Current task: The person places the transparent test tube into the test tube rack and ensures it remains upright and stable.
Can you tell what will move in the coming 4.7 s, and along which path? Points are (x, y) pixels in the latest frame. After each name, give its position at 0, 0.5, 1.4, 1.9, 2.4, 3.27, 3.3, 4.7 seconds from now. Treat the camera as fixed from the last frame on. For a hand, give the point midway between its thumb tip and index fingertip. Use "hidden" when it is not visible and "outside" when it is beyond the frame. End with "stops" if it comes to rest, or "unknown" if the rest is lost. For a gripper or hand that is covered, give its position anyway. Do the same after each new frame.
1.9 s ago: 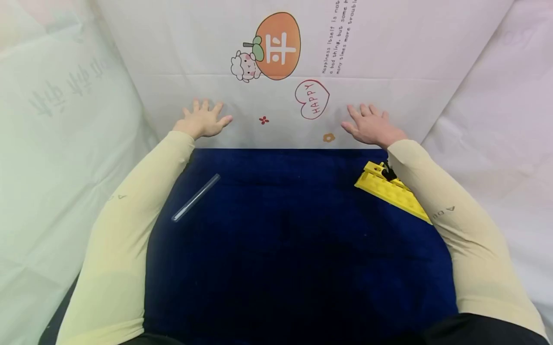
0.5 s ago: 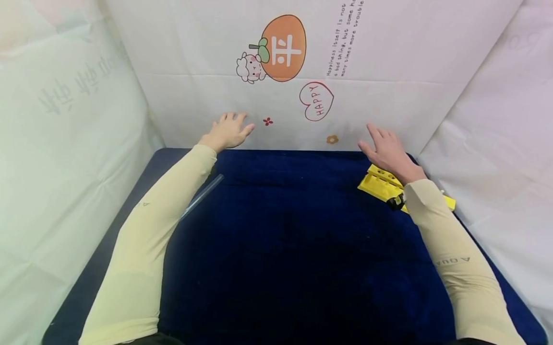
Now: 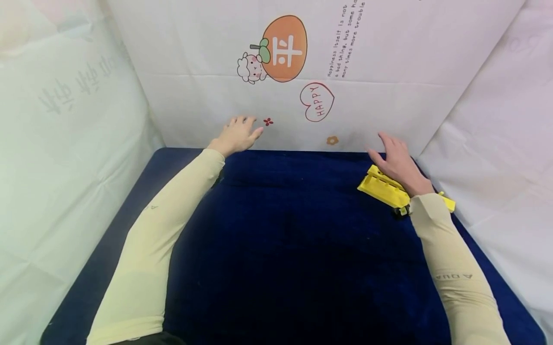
right hand: (380, 142) (391, 149) (408, 158) (416, 162) unknown

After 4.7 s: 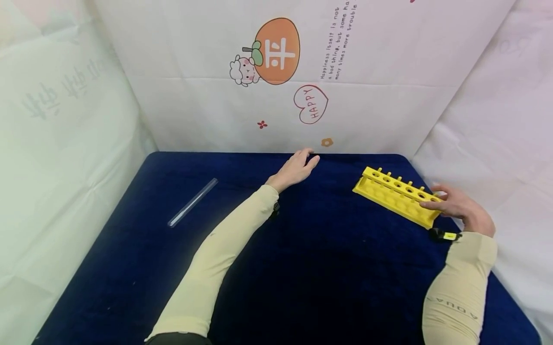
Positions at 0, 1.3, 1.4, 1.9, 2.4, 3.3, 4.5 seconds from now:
left hand: (322, 154) (355, 165) (357, 166) (367, 171) (370, 170) (372, 175) (371, 175)

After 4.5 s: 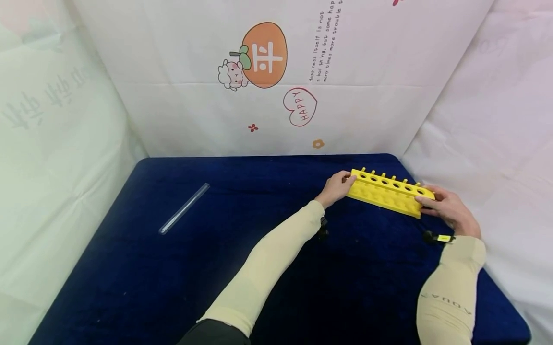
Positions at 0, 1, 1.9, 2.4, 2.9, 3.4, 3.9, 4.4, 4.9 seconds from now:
yellow test tube rack: (388, 192) (384, 190) (380, 190) (376, 189) (372, 188) (367, 187) (364, 186) stops
left hand: (361, 175) (356, 175) (352, 177) (349, 177) (345, 176) (340, 175) (337, 175) (334, 175) (333, 175)
right hand: (423, 191) (421, 188) (415, 188) (411, 187) (406, 185) (401, 183) (397, 182) stops

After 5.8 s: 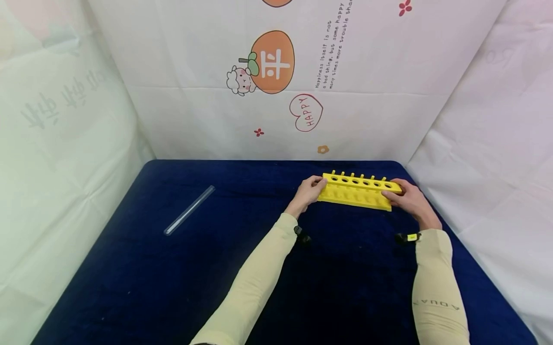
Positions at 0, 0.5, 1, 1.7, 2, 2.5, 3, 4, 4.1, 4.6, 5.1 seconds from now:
yellow test tube rack: (359, 191) (355, 189) (351, 189) (348, 189) (347, 189) (344, 189) (342, 188) (337, 188) stops
left hand: (331, 179) (328, 179) (325, 178) (322, 178) (320, 178) (318, 178) (316, 177) (311, 177) stops
right hand: (391, 186) (388, 185) (383, 185) (381, 185) (380, 184) (377, 184) (375, 183) (369, 182) stops

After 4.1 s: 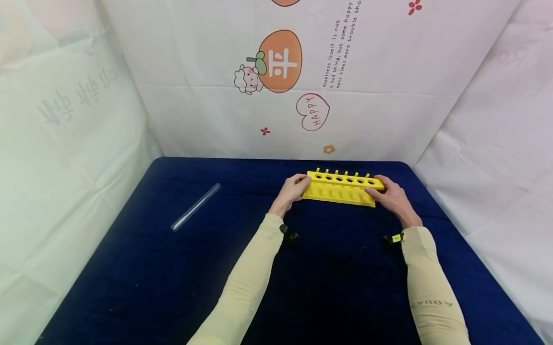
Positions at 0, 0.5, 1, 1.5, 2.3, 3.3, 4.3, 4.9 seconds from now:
yellow test tube rack: (342, 188) (341, 188) (339, 187) (336, 186) (332, 185) (326, 185) (316, 182) (312, 181)
left hand: (316, 176) (314, 176) (313, 177) (310, 176) (305, 175) (300, 174) (291, 172) (286, 172)
right hand: (375, 183) (373, 182) (372, 183) (368, 182) (365, 181) (358, 180) (349, 178) (344, 177)

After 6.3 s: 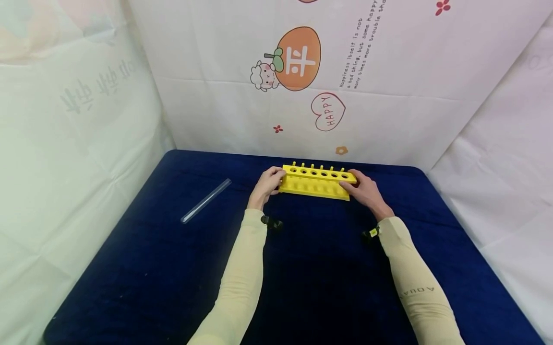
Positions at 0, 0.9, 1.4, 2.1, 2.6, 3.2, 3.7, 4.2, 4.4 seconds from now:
yellow test tube rack: (316, 181) (312, 179) (309, 179) (306, 178) (303, 177) stops
left hand: (291, 171) (286, 170) (284, 169) (280, 168) (277, 168) stops
right hand: (349, 177) (343, 175) (342, 174) (337, 173) (334, 172) stops

